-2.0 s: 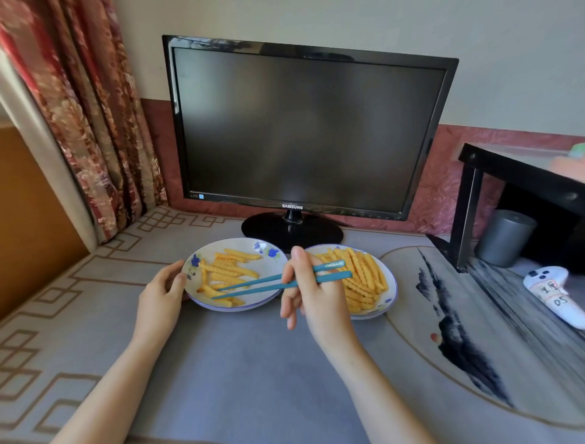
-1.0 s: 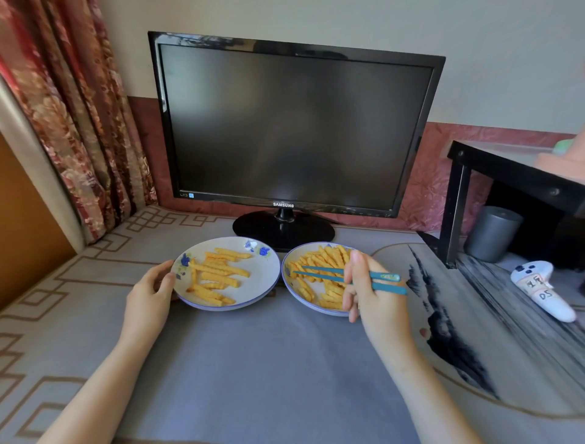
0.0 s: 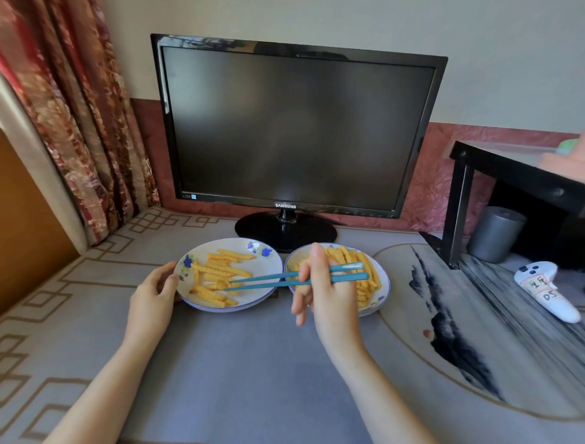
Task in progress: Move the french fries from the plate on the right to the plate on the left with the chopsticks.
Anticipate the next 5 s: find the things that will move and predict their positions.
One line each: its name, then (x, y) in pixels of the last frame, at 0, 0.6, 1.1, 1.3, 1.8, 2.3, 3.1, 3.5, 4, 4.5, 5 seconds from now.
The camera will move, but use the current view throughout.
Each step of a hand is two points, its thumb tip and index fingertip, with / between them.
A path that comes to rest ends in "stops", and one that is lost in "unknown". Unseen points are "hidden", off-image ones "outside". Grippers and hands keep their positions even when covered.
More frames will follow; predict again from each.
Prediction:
pair of teal chopsticks: (294, 278) (393, 275) (431, 279) (430, 275) (436, 274) (363, 257) (295, 264) (431, 270) (455, 283) (428, 263) (278, 243)
crinkle-cut french fry: hidden hidden (355, 268) (355, 268) (354, 266) (277, 253) (223, 262) hidden hidden hidden hidden
crinkle-cut french fry: hidden hidden hidden hidden hidden hidden hidden (356, 260) (357, 262) (324, 238) (214, 246)
right hand: (314, 248)/(302, 282) (416, 249)/(396, 279) (456, 257)/(433, 283) (452, 251)/(429, 277) (473, 251)/(444, 278) (396, 233)/(373, 262) (311, 239)/(298, 266) (461, 246)/(437, 270) (490, 259)/(464, 285) (469, 240)/(438, 266) (302, 216)/(284, 247)

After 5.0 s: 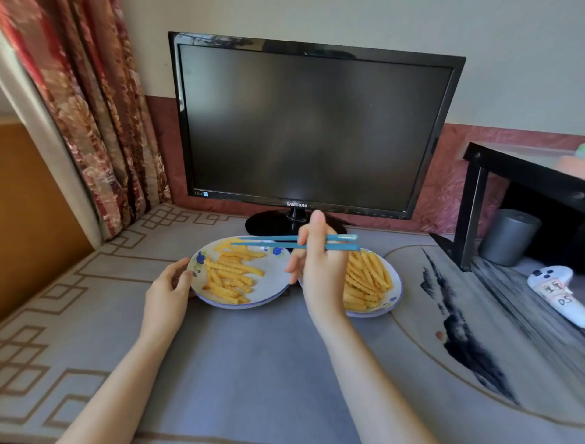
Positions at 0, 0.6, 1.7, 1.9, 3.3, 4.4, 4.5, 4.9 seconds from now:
pair of teal chopsticks: (294, 242) (321, 247) (423, 268) (387, 259) (428, 276) (323, 277) (309, 278) (396, 269)
crinkle-cut french fry: (228, 244) (222, 254) (222, 254) (222, 254) hidden hidden hidden hidden
crinkle-cut french fry: hidden hidden (332, 255) (296, 247) hidden hidden hidden hidden
crinkle-cut french fry: hidden hidden hidden hidden (346, 269) (252, 274) (245, 281) (242, 281)
right hand: (319, 215)/(300, 245) (342, 222)/(324, 247) (452, 242)/(427, 272) (420, 232)/(397, 263) (449, 248)/(431, 278) (343, 251)/(329, 282) (323, 252)/(311, 282) (413, 245)/(396, 273)

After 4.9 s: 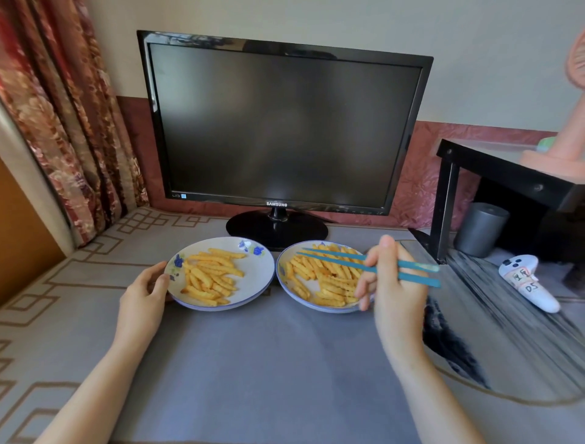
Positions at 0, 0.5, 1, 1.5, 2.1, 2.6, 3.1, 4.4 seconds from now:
pair of teal chopsticks: (369, 264) (393, 264) (406, 264) (314, 250) (271, 256) (397, 264) (403, 266) (293, 246)
crinkle-cut french fry: hidden (332, 261) (331, 260) (246, 252) (217, 263) hidden hidden hidden
crinkle-cut french fry: hidden hidden hidden hidden hidden (326, 254) (325, 254) (231, 253)
right hand: (385, 240)/(369, 268) (408, 239)/(396, 269) (434, 238)/(414, 265) (342, 224)/(324, 254) (287, 231)/(275, 258) (417, 239)/(400, 265) (427, 243)/(407, 270) (306, 224)/(296, 248)

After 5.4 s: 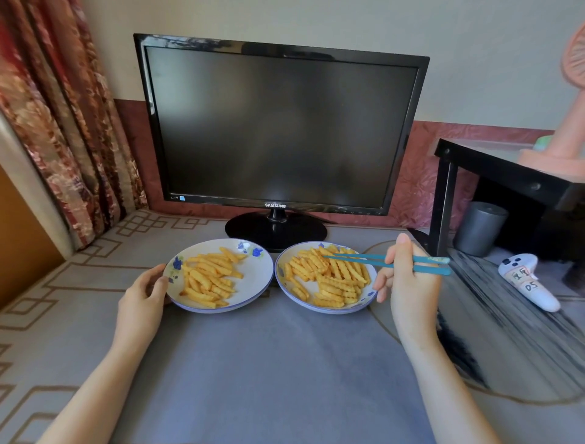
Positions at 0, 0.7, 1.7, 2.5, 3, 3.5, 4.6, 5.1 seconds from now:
pair of teal chopsticks: (387, 260) (283, 252) (394, 262) (392, 265) (344, 249) (266, 254) (427, 276) (431, 272)
crinkle-cut french fry: (328, 257) (227, 256) (222, 259) hidden hidden hidden hidden hidden
crinkle-cut french fry: hidden hidden (321, 260) (320, 258) (268, 240) (217, 261) (218, 261) hidden
crinkle-cut french fry: hidden hidden hidden hidden hidden hidden (337, 282) (334, 267)
right hand: (405, 237)/(390, 263) (299, 225)/(287, 252) (414, 239)/(399, 264) (415, 240)/(397, 268) (369, 222)/(353, 252) (278, 228)/(268, 257) (441, 245)/(428, 277) (456, 243)/(436, 275)

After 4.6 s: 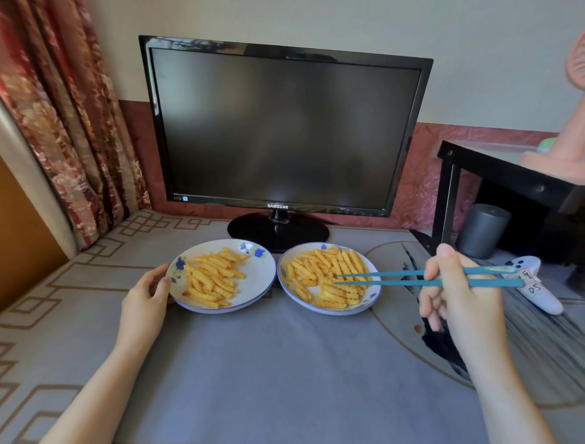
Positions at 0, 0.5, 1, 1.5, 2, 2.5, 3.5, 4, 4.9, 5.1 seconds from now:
pair of teal chopsticks: (430, 277) (434, 274) (306, 267) (318, 272) (432, 283) (428, 289) (315, 285) (432, 280) (437, 283) (428, 276)
crinkle-cut french fry: (340, 283) (337, 268) (230, 269) (224, 272) hidden hidden hidden hidden hidden hidden
crinkle-cut french fry: hidden hidden hidden (331, 289) (331, 289) (334, 289) (228, 287) stops
crinkle-cut french fry: hidden hidden hidden hidden hidden hidden hidden (342, 291) (334, 275) (327, 265)
right hand: (444, 247)/(431, 279) (459, 245)/(439, 276) (326, 238)/(315, 270) (334, 246)/(323, 275) (453, 255)/(437, 284) (448, 257)/(436, 292) (333, 255)/(323, 288) (449, 249)/(438, 281) (469, 253)/(449, 285) (462, 248)/(442, 278)

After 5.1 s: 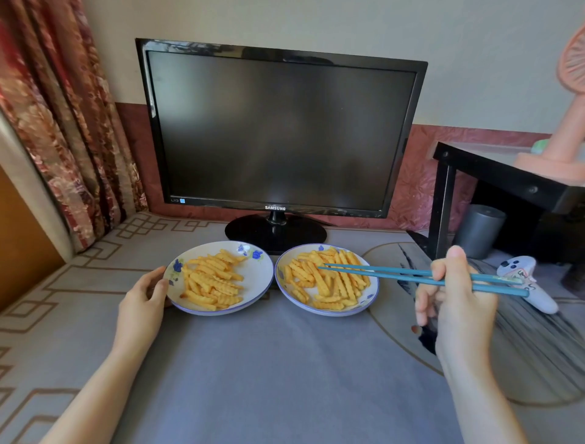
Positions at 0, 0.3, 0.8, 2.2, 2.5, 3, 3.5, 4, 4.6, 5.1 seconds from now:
pair of teal chopsticks: (424, 276) (334, 276) (312, 281) (411, 285) (420, 288) (356, 269) (257, 273) (258, 276) (401, 277) (416, 287)
crinkle-cut french fry: (324, 266) (241, 276) (225, 284) (224, 285) hidden hidden hidden hidden hidden hidden
crinkle-cut french fry: hidden hidden hidden (318, 293) (322, 294) (273, 271) (194, 281) (190, 279) hidden hidden
right hand: (457, 249)/(438, 279) (360, 246)/(349, 278) (334, 253)/(321, 283) (427, 250)/(418, 285) (442, 253)/(430, 288) (381, 240)/(369, 271) (272, 245)/(265, 276) (274, 250)/(265, 280) (422, 244)/(412, 274) (431, 253)/(423, 285)

